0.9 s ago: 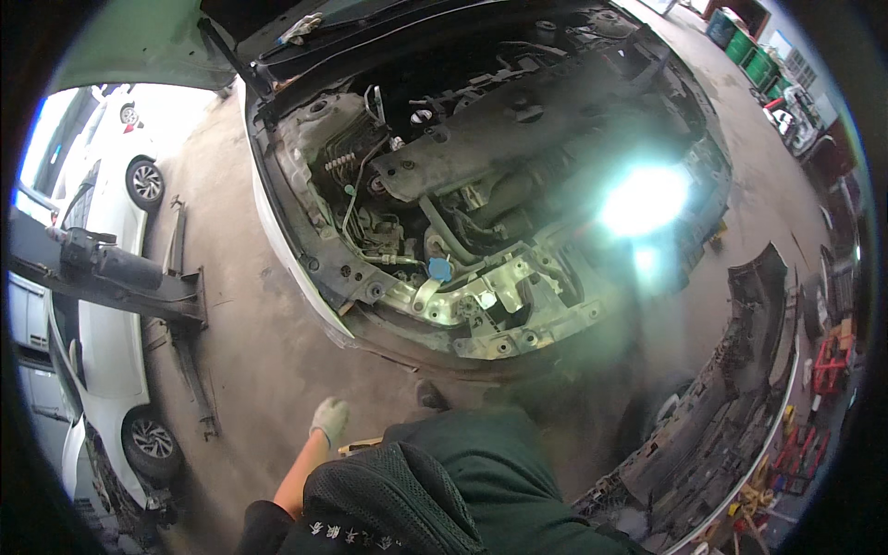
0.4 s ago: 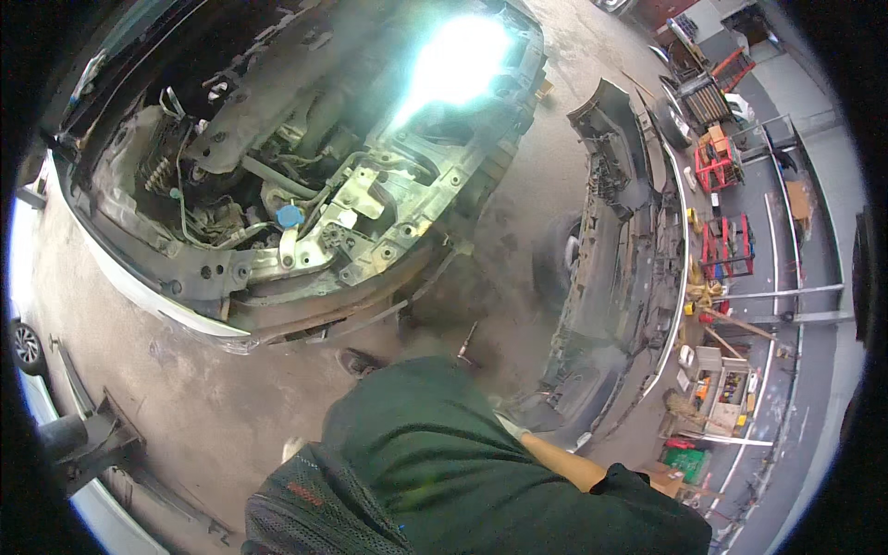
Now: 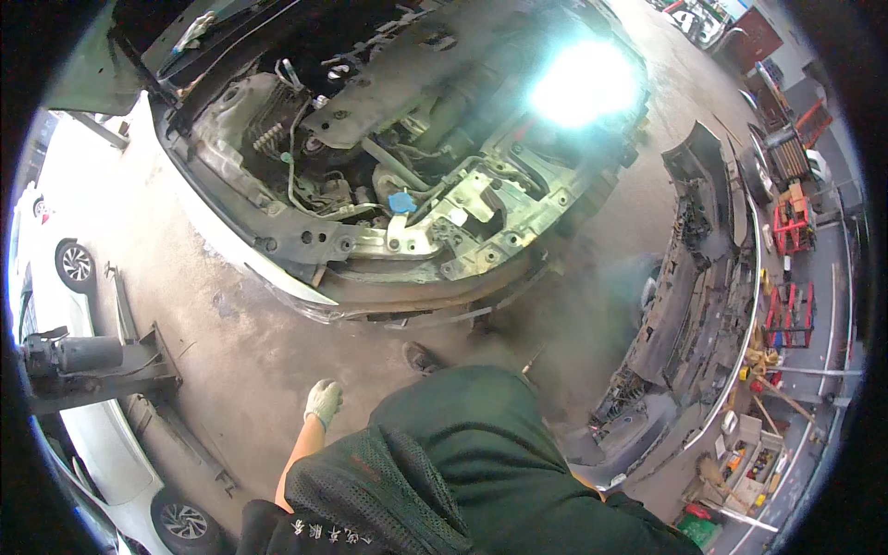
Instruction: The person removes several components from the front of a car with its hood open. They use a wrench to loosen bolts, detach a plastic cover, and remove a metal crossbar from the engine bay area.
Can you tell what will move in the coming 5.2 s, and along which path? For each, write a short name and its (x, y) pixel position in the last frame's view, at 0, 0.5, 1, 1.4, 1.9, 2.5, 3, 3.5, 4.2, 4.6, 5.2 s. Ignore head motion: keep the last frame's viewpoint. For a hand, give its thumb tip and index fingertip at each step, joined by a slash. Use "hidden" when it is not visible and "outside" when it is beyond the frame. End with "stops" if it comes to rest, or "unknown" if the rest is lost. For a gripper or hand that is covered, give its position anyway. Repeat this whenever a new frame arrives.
blue-handled screwdriver: hidden hidden (549, 383) (449, 296) (418, 275) (437, 264) (449, 258) (421, 268) (439, 228) stops
left hand: (336, 388)/(339, 384) (341, 388)/(343, 386) (386, 350)/(384, 336) (422, 299)/(413, 291) (421, 284)/(417, 288) (438, 275)/(433, 284) (465, 274)/(461, 280) (430, 272)/(419, 282) (434, 225)/(435, 221) (449, 226)/(440, 222) (436, 241)/(442, 235)
right hand: (535, 446)/(534, 448) (526, 449)/(525, 449) (566, 408)/(557, 403) (481, 288)/(470, 277) (474, 316)/(463, 309) (450, 256)/(464, 222) (451, 250)/(465, 222) (452, 254)/(466, 224) (453, 256)/(471, 230) (452, 245)/(480, 224) (519, 270)/(526, 264)

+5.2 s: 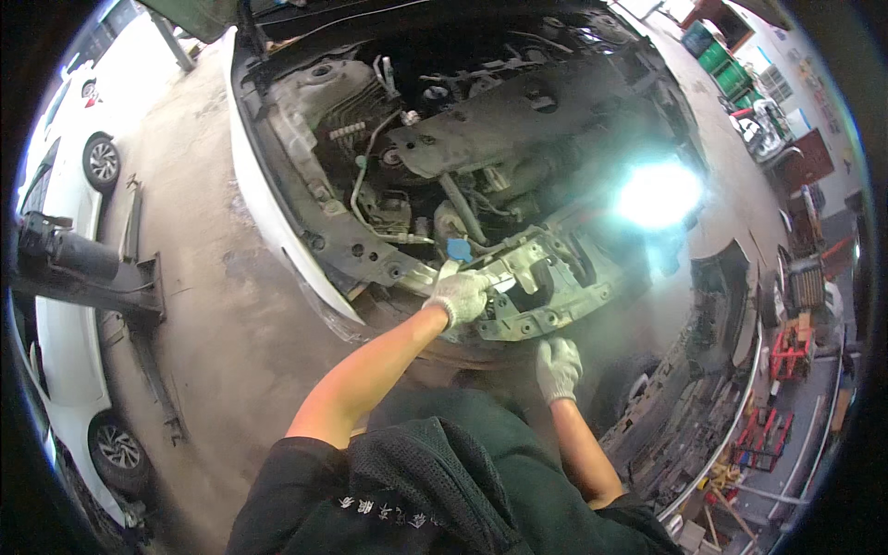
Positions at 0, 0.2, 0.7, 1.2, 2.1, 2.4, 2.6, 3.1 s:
blue-handled screwdriver: (491, 283) hidden hidden hidden hidden hidden hidden (474, 308)
left hand: (479, 295)/(485, 290) (398, 344)/(403, 335) (307, 305)/(331, 298) (298, 310)/(321, 301) (298, 308)/(315, 309) (401, 344)/(397, 332) (482, 334)/(466, 325) (486, 327)/(474, 327)
right hand: (543, 345)/(550, 340) (557, 345)/(558, 348) (550, 328)/(537, 333) (558, 333)/(540, 331) (512, 352)/(522, 339) (502, 337)/(506, 322) (496, 336)/(502, 319) (457, 340)/(453, 339)

